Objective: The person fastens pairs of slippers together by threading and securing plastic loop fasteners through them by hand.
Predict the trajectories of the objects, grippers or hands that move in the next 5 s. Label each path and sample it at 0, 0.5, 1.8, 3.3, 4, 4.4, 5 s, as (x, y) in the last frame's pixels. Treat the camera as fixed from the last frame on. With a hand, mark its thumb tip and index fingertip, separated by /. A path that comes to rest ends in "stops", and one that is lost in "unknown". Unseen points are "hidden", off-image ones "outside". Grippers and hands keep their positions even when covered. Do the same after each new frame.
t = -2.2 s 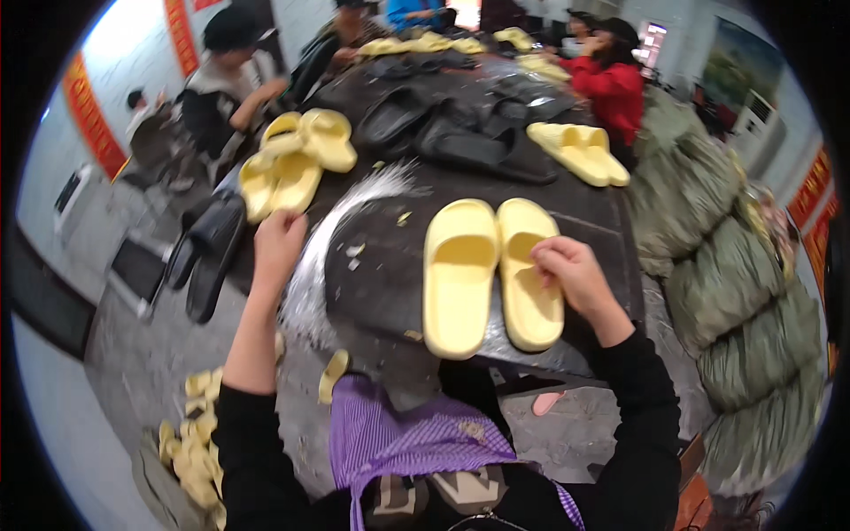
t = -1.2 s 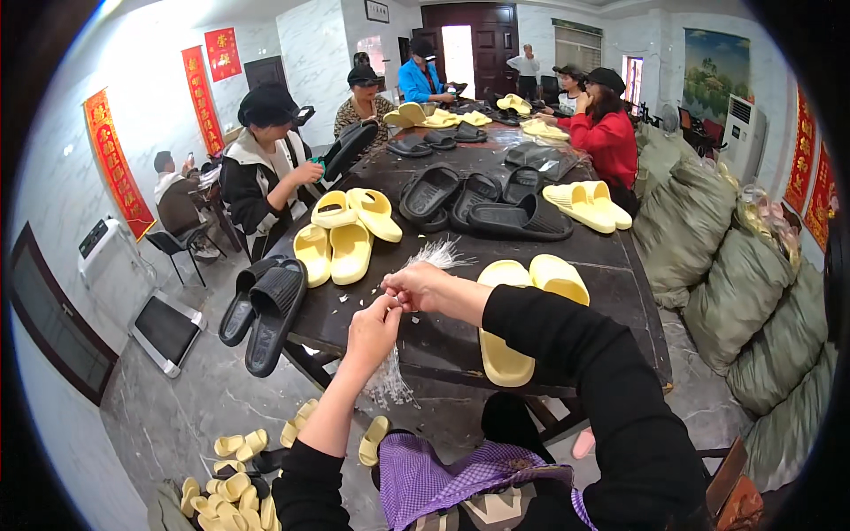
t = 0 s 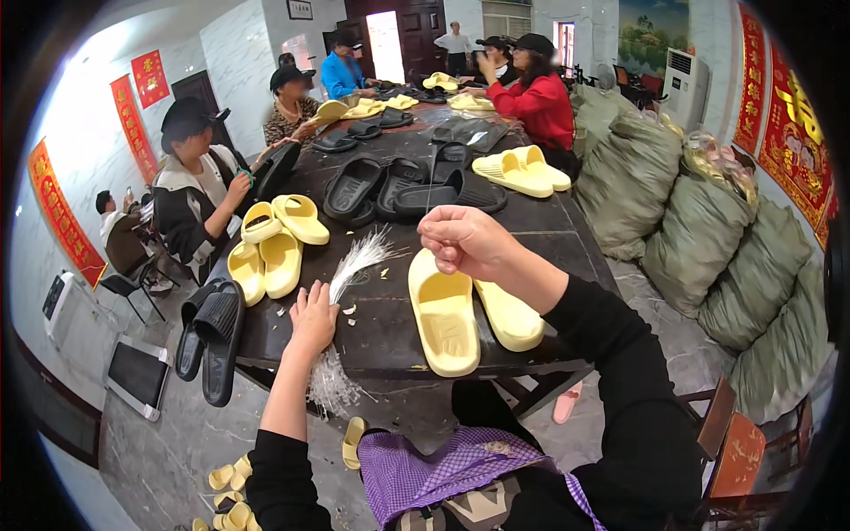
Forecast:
thin plastic loop fastener: (425, 219) (452, 225) (489, 340) (519, 300) (519, 284) (523, 278) (528, 269)
left hand: (335, 309)/(324, 286) (394, 281)/(390, 263) (497, 307)/(495, 314) (513, 311)/(512, 318) (489, 338)/(491, 346) (497, 326)/(499, 333) (515, 313)/(516, 323)
right hand: (423, 226)/(424, 231) (452, 231)/(452, 235) (496, 282)/(506, 286) (523, 289)/(537, 300) (541, 229)/(548, 248) (542, 226)/(549, 244) (536, 224)/(544, 243)

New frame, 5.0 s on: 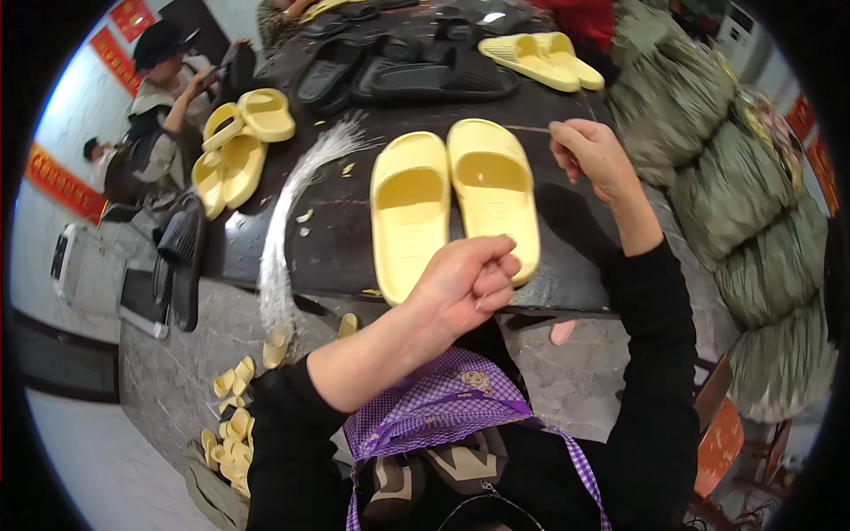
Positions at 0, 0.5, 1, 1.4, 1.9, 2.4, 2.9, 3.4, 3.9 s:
yellow slipper: (494, 196) (494, 196) (495, 205) (494, 205) (494, 206) (494, 206) (497, 204) (495, 211) (489, 229)
thin plastic loop fastener: (534, 183) (517, 135) (484, 129) (469, 126) (473, 129) (477, 118) (484, 118) (479, 127) (461, 138)
left hand: (506, 241)/(505, 256) (509, 165)/(505, 168) (502, 161)/(507, 158) (509, 160)/(511, 159) (509, 163)/(512, 161) (510, 166)/(512, 162) (512, 183)/(520, 175) (490, 179)/(495, 180) (435, 205)/(442, 209)
right hand: (555, 125)/(562, 152) (521, 108)/(522, 122) (483, 126)/(499, 134) (477, 124)/(478, 131) (476, 125)/(479, 129) (482, 122)/(486, 125) (492, 121)/(492, 122) (489, 126)/(489, 127) (474, 136)/(476, 135)

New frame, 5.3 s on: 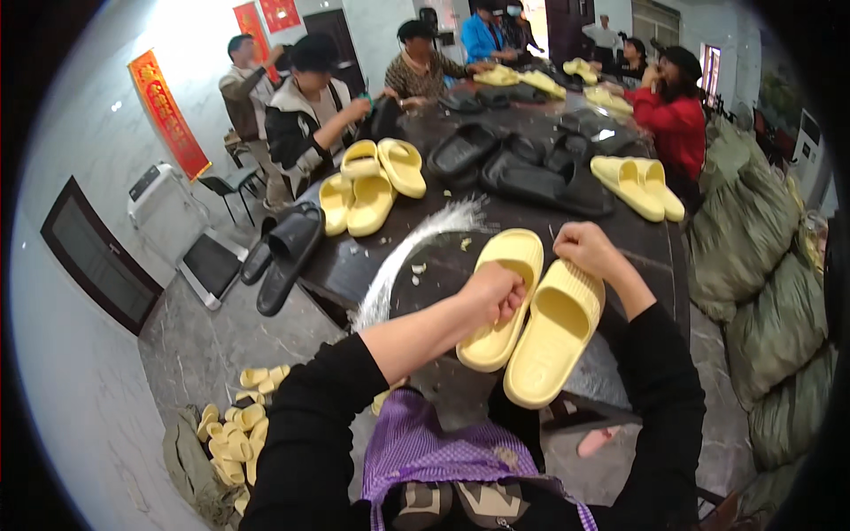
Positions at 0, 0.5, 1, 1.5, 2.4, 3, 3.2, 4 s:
yellow slipper: (555, 332) (551, 320) (550, 323) (546, 322) (544, 324) (545, 324) (544, 324) (536, 330)
thin plastic loop fastener: (549, 256) (543, 245) (547, 240) (543, 232) (549, 236) (548, 232) stops
left hand: (521, 278)/(522, 287) (524, 271)/(528, 277) (524, 263)/(526, 270) (536, 239)/(536, 233) (544, 235)/(545, 237) stops
right hand: (559, 249)/(560, 250) (555, 251)/(552, 249) (561, 246)/(559, 240) (554, 243)/(552, 238) (556, 238)/(555, 237) (552, 232)/(552, 238) (553, 233)/(553, 239) (549, 239)/(547, 239)

